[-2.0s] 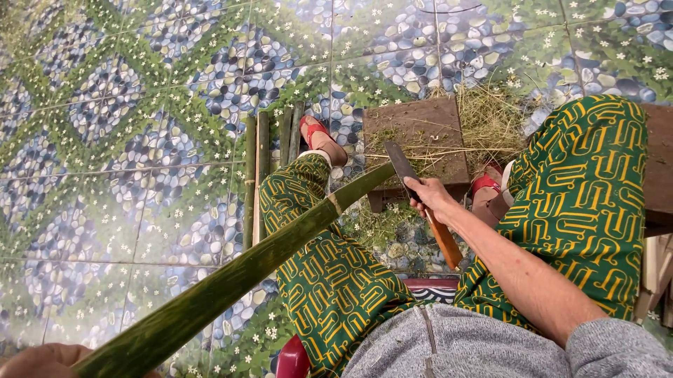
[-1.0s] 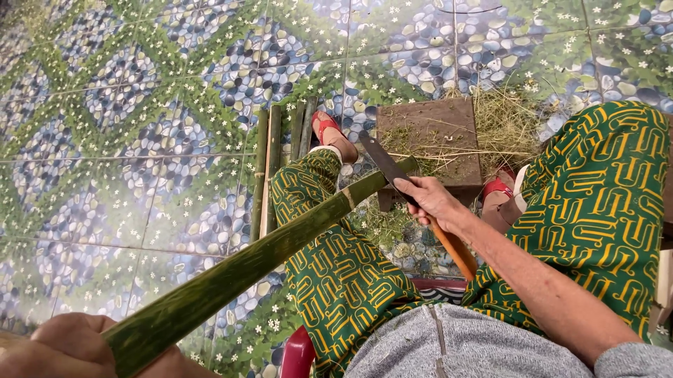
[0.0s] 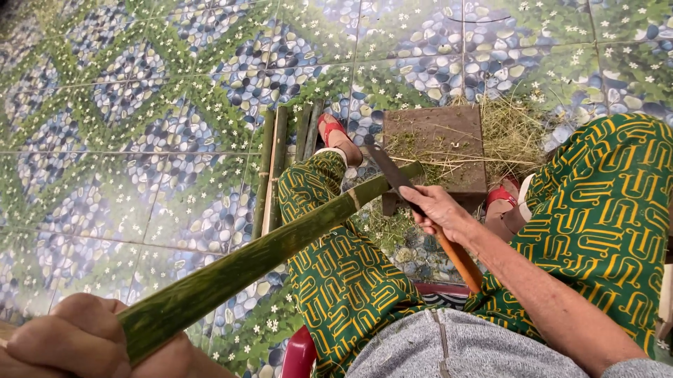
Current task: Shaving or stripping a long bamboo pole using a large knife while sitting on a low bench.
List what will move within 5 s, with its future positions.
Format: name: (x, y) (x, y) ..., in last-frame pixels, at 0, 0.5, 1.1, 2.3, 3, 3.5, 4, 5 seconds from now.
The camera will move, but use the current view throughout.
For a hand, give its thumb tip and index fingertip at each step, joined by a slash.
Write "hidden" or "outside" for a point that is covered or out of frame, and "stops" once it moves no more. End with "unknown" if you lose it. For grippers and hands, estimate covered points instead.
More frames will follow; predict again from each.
large knife with orange wooden handle: (424, 215) (410, 223) (416, 219) (405, 224) (401, 230) (410, 224) (399, 228) (416, 220)
left hand: (101, 348)/outside (77, 341)/outside (78, 301)/(94, 356) (145, 339)/(57, 359) (166, 349)/(58, 361) (181, 342)/(66, 361) (160, 362)/(55, 360) (174, 355)/(57, 356)
right hand: (397, 189)/(405, 204) (386, 199)/(390, 214) (390, 200)/(388, 209) (383, 210)/(379, 217) (376, 215)/(381, 227) (383, 210)/(381, 218) (379, 215)/(381, 226) (394, 205)/(393, 213)

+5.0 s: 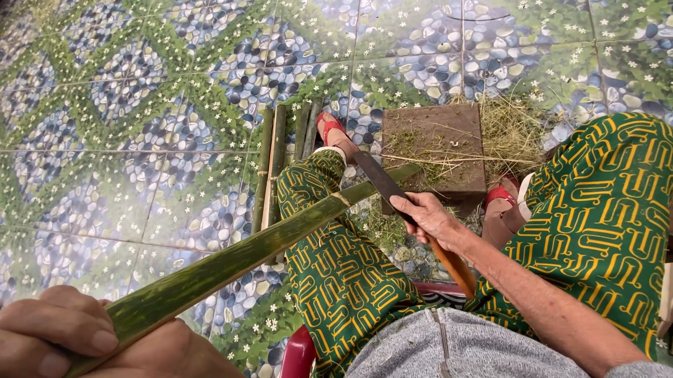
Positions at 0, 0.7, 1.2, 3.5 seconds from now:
left hand: (171, 358)/(52, 361) (67, 352)/(46, 366) (62, 349)/(43, 363) outside
right hand: (392, 205)/(391, 213) (390, 204)/(393, 214) (387, 208)/(389, 216) (399, 200)/(397, 195)

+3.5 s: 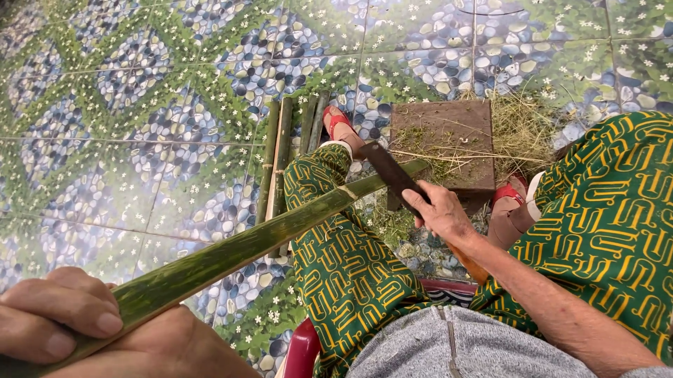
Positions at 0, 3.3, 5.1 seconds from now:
large knife with orange wooden handle: (427, 212) (413, 221) (426, 214)
left hand: outside (28, 363)/(40, 352) (34, 340)/(50, 336)
right hand: (405, 195)/(404, 191) (396, 209)/(391, 175) (406, 195)/(408, 165)

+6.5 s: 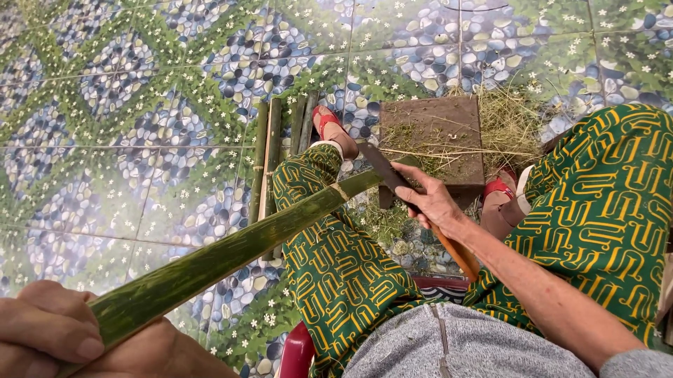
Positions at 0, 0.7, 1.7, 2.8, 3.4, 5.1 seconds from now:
large knife with orange wooden handle: (420, 209) (432, 203) (428, 203) (423, 207) stops
left hand: (71, 336)/(37, 371) (56, 299)/(80, 374) (74, 303)/(44, 377) (168, 351)/outside (133, 306)/(63, 364) (69, 372)/(50, 369)
right hand: (399, 194)/(396, 163) (411, 185)/(413, 159) (408, 183)/(410, 157) (403, 186)/(404, 158) stops

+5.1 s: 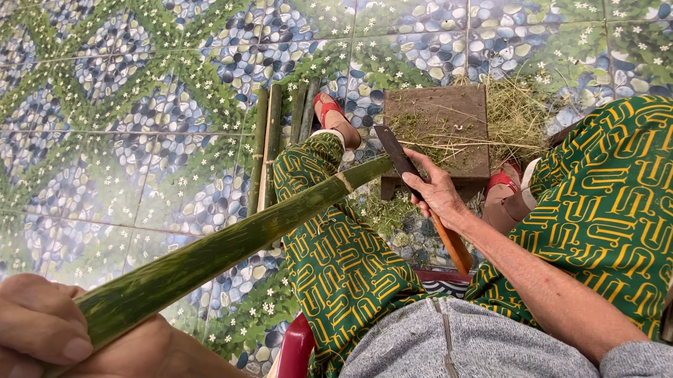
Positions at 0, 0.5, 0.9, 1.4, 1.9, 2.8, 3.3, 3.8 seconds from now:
left hand: (62, 365)/(43, 362) (61, 366)/(39, 369) (89, 322)/(49, 371) (105, 366)/(42, 367) (87, 375)/(48, 370) (85, 356)/(42, 370) (94, 349)/(44, 362) outside/(41, 369)

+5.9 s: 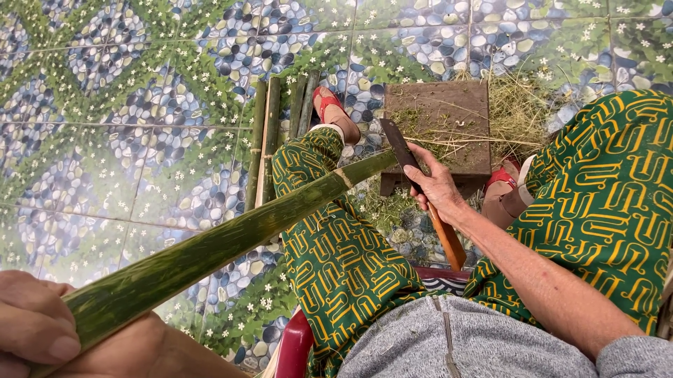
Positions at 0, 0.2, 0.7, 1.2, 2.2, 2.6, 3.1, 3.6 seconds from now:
long split green bamboo pole: hidden (230, 240) (232, 235) (234, 229) (233, 229) (235, 234) (236, 230) (249, 229)
large knife with orange wooden handle: (423, 192) (423, 194) (422, 196) (426, 197) (424, 199) (422, 203) (421, 203) (436, 205)
right hand: (407, 171)/(408, 145) (402, 170)/(408, 146) (401, 176)/(406, 146) (405, 175)/(407, 146) (400, 179)/(401, 150) (400, 182)/(403, 152) (399, 181)/(397, 153) (416, 182)/(424, 164)

